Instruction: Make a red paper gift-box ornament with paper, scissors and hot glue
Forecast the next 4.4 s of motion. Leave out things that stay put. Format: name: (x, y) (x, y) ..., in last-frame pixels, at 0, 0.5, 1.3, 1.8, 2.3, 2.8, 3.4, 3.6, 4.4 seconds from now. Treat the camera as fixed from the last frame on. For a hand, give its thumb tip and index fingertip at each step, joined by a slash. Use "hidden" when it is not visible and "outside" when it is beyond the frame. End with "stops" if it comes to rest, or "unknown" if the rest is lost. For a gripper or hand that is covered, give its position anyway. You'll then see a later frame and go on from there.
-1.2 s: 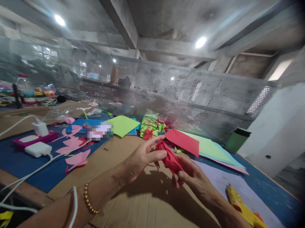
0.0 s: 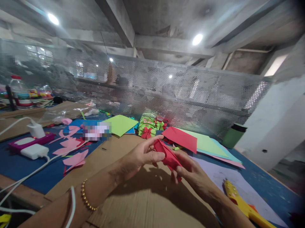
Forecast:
red paper gift box with handle: (168, 156) (167, 156) (166, 155) (166, 157) (167, 151) (179, 160) (166, 153) (173, 158) (173, 158)
left hand: (166, 154)/(165, 137) (160, 147)/(160, 138) (153, 136)/(153, 134) (165, 166)/(166, 147) (165, 159)/(162, 144) (172, 168)/(171, 151) (165, 160)/(165, 149) (166, 164)/(166, 151) (168, 166)/(168, 149)
right hand: (174, 166)/(165, 156) (173, 166)/(165, 156) (173, 164)/(166, 154) (170, 168)/(168, 150) (194, 151)/(184, 147) (192, 171)/(181, 157) (200, 155)/(192, 156) (196, 157)/(188, 155) (200, 150)/(194, 157)

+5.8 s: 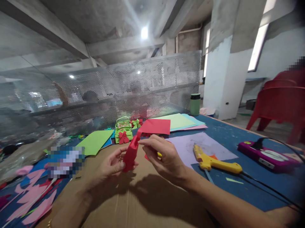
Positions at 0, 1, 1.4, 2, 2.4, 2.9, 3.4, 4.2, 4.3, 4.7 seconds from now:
left hand: (127, 163)/(132, 148) (128, 167)/(134, 152) (128, 167)/(136, 151) (128, 161)/(136, 150) (129, 160)/(136, 150) (132, 161)/(137, 149) (134, 166)/(135, 149) (132, 168)/(132, 148) (130, 164)/(129, 147) (129, 162)/(128, 146)
right hand: (146, 149)/(137, 146) (144, 144)/(142, 144) (143, 146)/(145, 149) (143, 152)/(137, 147) (139, 159)/(134, 150) (139, 157)/(136, 149) (137, 164)/(139, 153) (139, 167)/(132, 150) (139, 162)/(133, 149) (140, 160)/(136, 164)

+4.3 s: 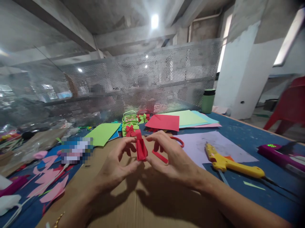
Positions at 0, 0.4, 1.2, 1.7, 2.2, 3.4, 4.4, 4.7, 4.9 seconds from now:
red paper gift box with handle: (141, 148) (140, 146) (148, 149) (144, 150) (144, 149) (139, 151) stops
left hand: (140, 159)/(138, 141) (138, 156)/(138, 140) (144, 155)/(145, 138) (143, 165)/(146, 140) (143, 165)/(146, 141) (143, 160)/(143, 143) (137, 157)/(142, 143) stops
right hand: (150, 158)/(144, 144) (150, 156)/(147, 159) (154, 147)/(153, 151) (157, 147)/(155, 151) (156, 146)/(156, 149) (152, 158)/(147, 162) (154, 160)/(152, 163) (157, 161)/(154, 165) (156, 161)/(155, 163)

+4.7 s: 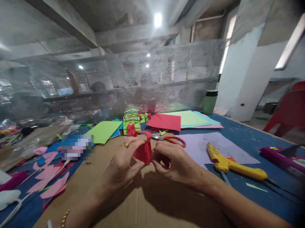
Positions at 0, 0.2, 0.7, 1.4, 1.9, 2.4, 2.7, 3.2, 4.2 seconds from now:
left hand: (141, 157)/(146, 142) (142, 158)/(147, 141) (141, 156)/(145, 136) (140, 150)/(136, 140) (145, 152)/(144, 146) (140, 148)/(142, 145) (142, 149)/(143, 144) (137, 145)/(135, 146) (140, 149)/(143, 146)
right hand: (160, 160)/(158, 164) (160, 160)/(158, 163) (158, 157)/(158, 161) (158, 153)/(155, 160) (152, 162)/(150, 164) (155, 155)/(154, 159) (153, 155)/(150, 160) (156, 158)/(154, 162) (153, 159)/(153, 162)

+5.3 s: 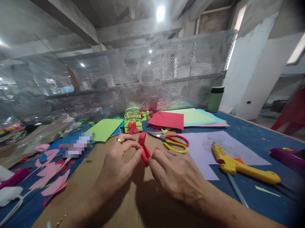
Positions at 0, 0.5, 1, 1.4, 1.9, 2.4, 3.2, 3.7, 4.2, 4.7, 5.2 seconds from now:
left hand: (139, 148)/(141, 149) (142, 149)/(144, 154) (142, 148)/(144, 152) (144, 149)/(147, 153) (141, 147)/(145, 150) (144, 148)/(148, 153) (143, 147)/(144, 149) (143, 147)/(142, 139) (144, 149)/(146, 145) (145, 149)/(147, 142) (146, 147)/(148, 142)
right hand: (153, 165)/(148, 164) (155, 149)/(155, 153) (147, 153)/(148, 152) (148, 156)/(148, 149) (152, 150)/(149, 151) (152, 152)/(151, 156) (148, 151)/(145, 152) (153, 151)/(148, 153) (155, 150)/(150, 154) (150, 148)/(148, 151) (149, 149)/(149, 148)

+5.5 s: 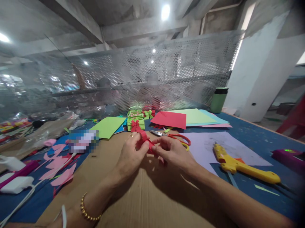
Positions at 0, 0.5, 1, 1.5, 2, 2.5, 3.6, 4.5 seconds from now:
red paper gift box with handle: (147, 144) (148, 144) (148, 142) (150, 143) (156, 129) (144, 136) (153, 153) (152, 156)
left hand: (147, 141)/(151, 140) (146, 141)/(150, 137) (150, 140)/(150, 138) (147, 138)/(149, 135) (136, 133)/(131, 126) (146, 144)/(147, 135) (154, 162)/(156, 147) (156, 165)/(158, 151)
right hand: (152, 146)/(150, 147) (149, 150)/(150, 146) (152, 149)/(151, 145) (155, 145)/(154, 146) (162, 130)/(166, 139) (156, 139)/(155, 142) (157, 149)/(151, 143) (156, 149)/(152, 149)

